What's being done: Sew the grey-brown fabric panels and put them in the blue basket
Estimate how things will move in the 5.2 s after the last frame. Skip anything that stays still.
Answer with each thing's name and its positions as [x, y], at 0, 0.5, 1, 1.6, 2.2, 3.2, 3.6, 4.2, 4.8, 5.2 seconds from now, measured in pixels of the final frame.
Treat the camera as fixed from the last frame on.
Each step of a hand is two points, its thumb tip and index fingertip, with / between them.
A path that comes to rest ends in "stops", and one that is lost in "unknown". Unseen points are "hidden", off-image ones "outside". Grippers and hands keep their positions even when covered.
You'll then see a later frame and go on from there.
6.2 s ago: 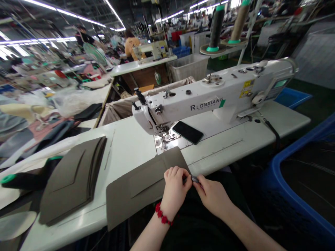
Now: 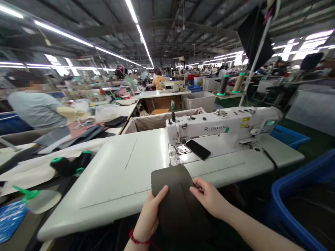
grey-brown fabric panel: [178, 204] [156, 195] [168, 181] [169, 178] [169, 176] [168, 165] [168, 159] [165, 149] [163, 143] [162, 141]
small metal thread snips: [199, 188] [189, 174] [183, 165] [183, 165] [183, 165] stops
left hand: [162, 185]/[166, 178] [163, 187]/[165, 169] [176, 175]/[176, 158] unknown
right hand: [192, 187]/[195, 193] [183, 165]/[175, 158] [186, 165]/[177, 158] stops

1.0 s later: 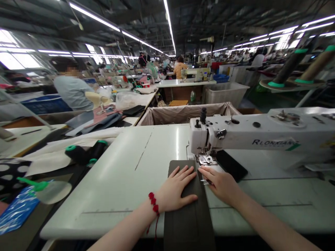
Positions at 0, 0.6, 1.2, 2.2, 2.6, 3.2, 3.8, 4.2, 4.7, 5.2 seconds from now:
grey-brown fabric panel: [186, 206] [187, 201] [187, 198] [186, 179] [186, 170] [184, 155] [182, 147] [181, 143] stops

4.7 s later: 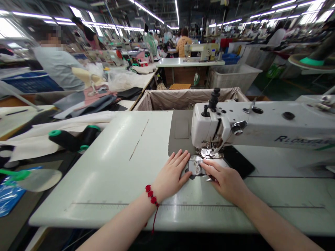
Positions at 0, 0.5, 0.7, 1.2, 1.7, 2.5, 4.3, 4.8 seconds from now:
grey-brown fabric panel: [181, 134] [181, 133] [181, 134] [172, 145] [144, 204] [149, 209] hidden [108, 151]
small metal thread snips: [211, 179] [212, 178] [211, 178] [210, 178] [212, 196] [216, 236] outside outside
left hand: [191, 173]/[192, 155] [191, 173]/[190, 153] [191, 173]/[189, 153] [182, 162]/[176, 148] [148, 209]/[156, 190] [198, 233]/[204, 234] unknown
right hand: [213, 177]/[201, 165] [214, 177]/[201, 165] [213, 177]/[201, 165] [212, 179]/[200, 165] outside [220, 250]/outside outside outside

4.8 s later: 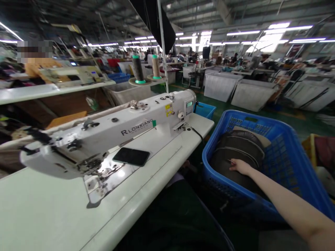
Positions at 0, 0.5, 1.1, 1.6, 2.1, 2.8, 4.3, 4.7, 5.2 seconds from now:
grey-brown fabric panel: [230, 171] [197, 159] outside [85, 243] [85, 239] [83, 234] [70, 201] [61, 195] [55, 187]
small metal thread snips: [231, 162] [225, 154] [104, 199] [108, 195] [108, 196] [109, 195] [110, 195] [109, 195] [114, 193]
right hand: [230, 167]/[231, 164] [210, 159]/[214, 157] [111, 195]/[95, 193] [115, 192]/[100, 189] [116, 192]/[101, 190] [116, 192]/[102, 189] stops

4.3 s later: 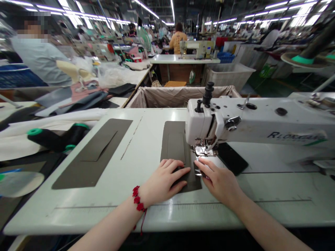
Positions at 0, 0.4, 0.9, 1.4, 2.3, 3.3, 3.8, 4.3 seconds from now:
grey-brown fabric panel: [179, 155] [176, 145] [175, 135] [174, 132] [168, 134] [165, 223] [169, 230] [178, 245]
small metal thread snips: [199, 172] [199, 172] [202, 174] [203, 175] [201, 173] [245, 239] [228, 233] [230, 229]
left hand: [185, 183]/[191, 170] [185, 179]/[191, 167] [185, 174]/[188, 158] [186, 174]/[188, 155] [186, 175]/[183, 153] [180, 214]/[186, 192] [215, 230]/[216, 232] outside
right hand: [205, 175]/[196, 162] [205, 175]/[196, 162] [205, 175]/[196, 163] [205, 175]/[196, 163] [205, 175]/[196, 164] [242, 249]/[240, 245] [231, 244]/[233, 249] [232, 238]/[232, 243]

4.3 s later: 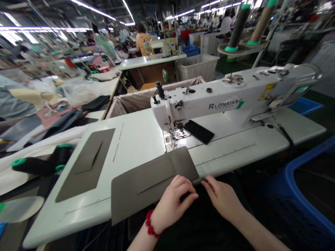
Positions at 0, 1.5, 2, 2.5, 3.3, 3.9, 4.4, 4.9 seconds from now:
grey-brown fabric panel: [153, 181] hidden hidden [77, 159] stops
grey-brown fabric panel: hidden hidden [329, 203] [210, 173] [161, 179] [166, 173] [164, 172] [165, 167]
small metal thread snips: [204, 179] outside outside [253, 166] [178, 151] stops
right hand: [204, 183]/[206, 187] [330, 197]/outside [334, 195]/outside [246, 170]/[250, 174] [183, 151]/[174, 143] stops

